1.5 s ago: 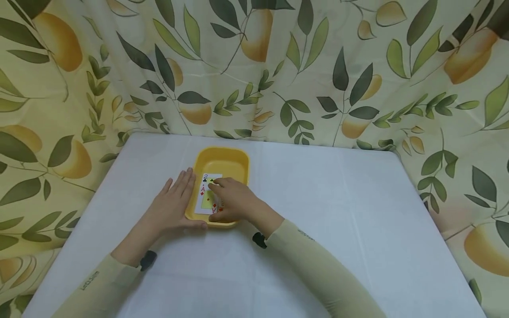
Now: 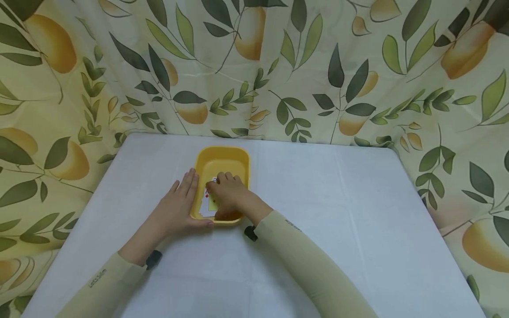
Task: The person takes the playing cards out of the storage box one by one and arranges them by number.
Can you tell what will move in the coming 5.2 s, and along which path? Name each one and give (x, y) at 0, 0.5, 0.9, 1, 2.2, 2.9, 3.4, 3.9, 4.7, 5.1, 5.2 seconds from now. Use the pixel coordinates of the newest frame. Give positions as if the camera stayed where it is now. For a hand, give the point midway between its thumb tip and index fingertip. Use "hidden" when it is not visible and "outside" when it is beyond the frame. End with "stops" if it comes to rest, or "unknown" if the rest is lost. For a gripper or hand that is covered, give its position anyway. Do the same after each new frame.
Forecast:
ace of diamonds card: (211, 201) (212, 197) (222, 185) (223, 183) (269, 170) stops
right hand: (219, 203) (220, 197) (230, 186) (233, 184) (277, 168) (277, 170) (277, 169) (254, 170) (224, 196) (219, 203) (218, 204)

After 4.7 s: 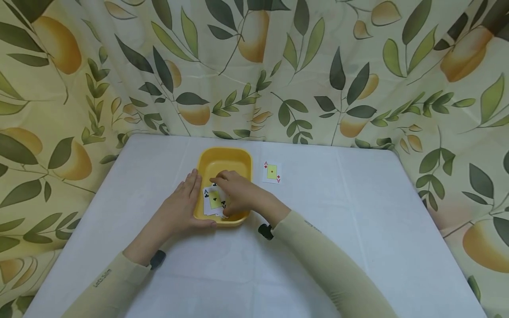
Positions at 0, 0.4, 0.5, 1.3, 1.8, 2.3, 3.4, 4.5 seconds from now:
ace of spades card: (215, 199) (215, 200) (215, 199) (216, 204) (217, 202) (218, 201) (227, 188) (245, 177)
right hand: (226, 197) (221, 203) (220, 204) (219, 206) (221, 206) (221, 204) (231, 189) (250, 177)

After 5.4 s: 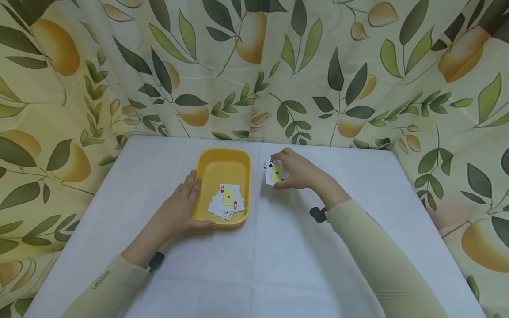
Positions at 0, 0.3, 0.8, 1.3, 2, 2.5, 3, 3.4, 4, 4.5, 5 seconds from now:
ace of spades card: (277, 172) (286, 171) (291, 172) (295, 173) stops
right hand: (282, 171) (290, 170) (296, 171) (299, 172) (300, 176) (298, 174) (273, 172) (254, 178) (239, 189) (232, 193) (231, 197)

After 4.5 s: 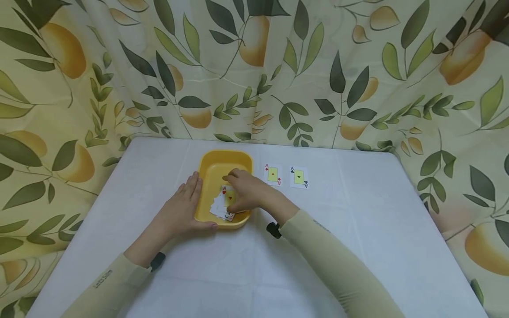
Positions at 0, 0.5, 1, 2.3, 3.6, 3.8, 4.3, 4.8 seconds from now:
ace of hearts card: (230, 198) (230, 198) (232, 200) (265, 178) (317, 177) (319, 179) (323, 180) (323, 181)
right hand: (234, 194) (233, 198) (237, 204) (270, 177) (321, 177) (324, 179) (328, 181) (319, 178)

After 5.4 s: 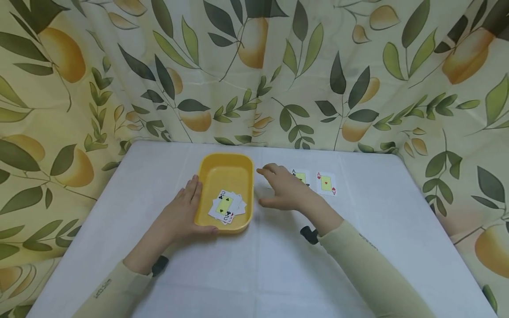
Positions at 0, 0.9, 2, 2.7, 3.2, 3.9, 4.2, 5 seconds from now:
ten of spades card: (224, 205) (225, 206) (219, 208) (228, 197) (246, 193) (273, 197) (277, 200) (278, 204)
right hand: (267, 185) (233, 207) (222, 210) (233, 198) (250, 194) (277, 197) (281, 200) (280, 206)

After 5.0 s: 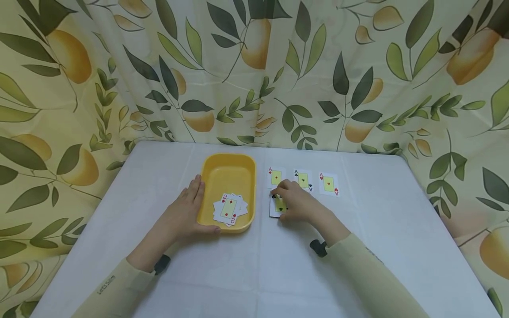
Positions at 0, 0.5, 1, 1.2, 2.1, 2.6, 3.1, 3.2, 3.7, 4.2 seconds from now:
ten of diamonds card: (228, 208) (228, 208) (228, 208) (228, 208) (227, 209) (229, 211) (228, 211) (228, 211) (227, 208) (233, 200)
right hand: (282, 206) (280, 205) (273, 197) (262, 194) (238, 203) (231, 211) (230, 213) (230, 214) (230, 208) (237, 201)

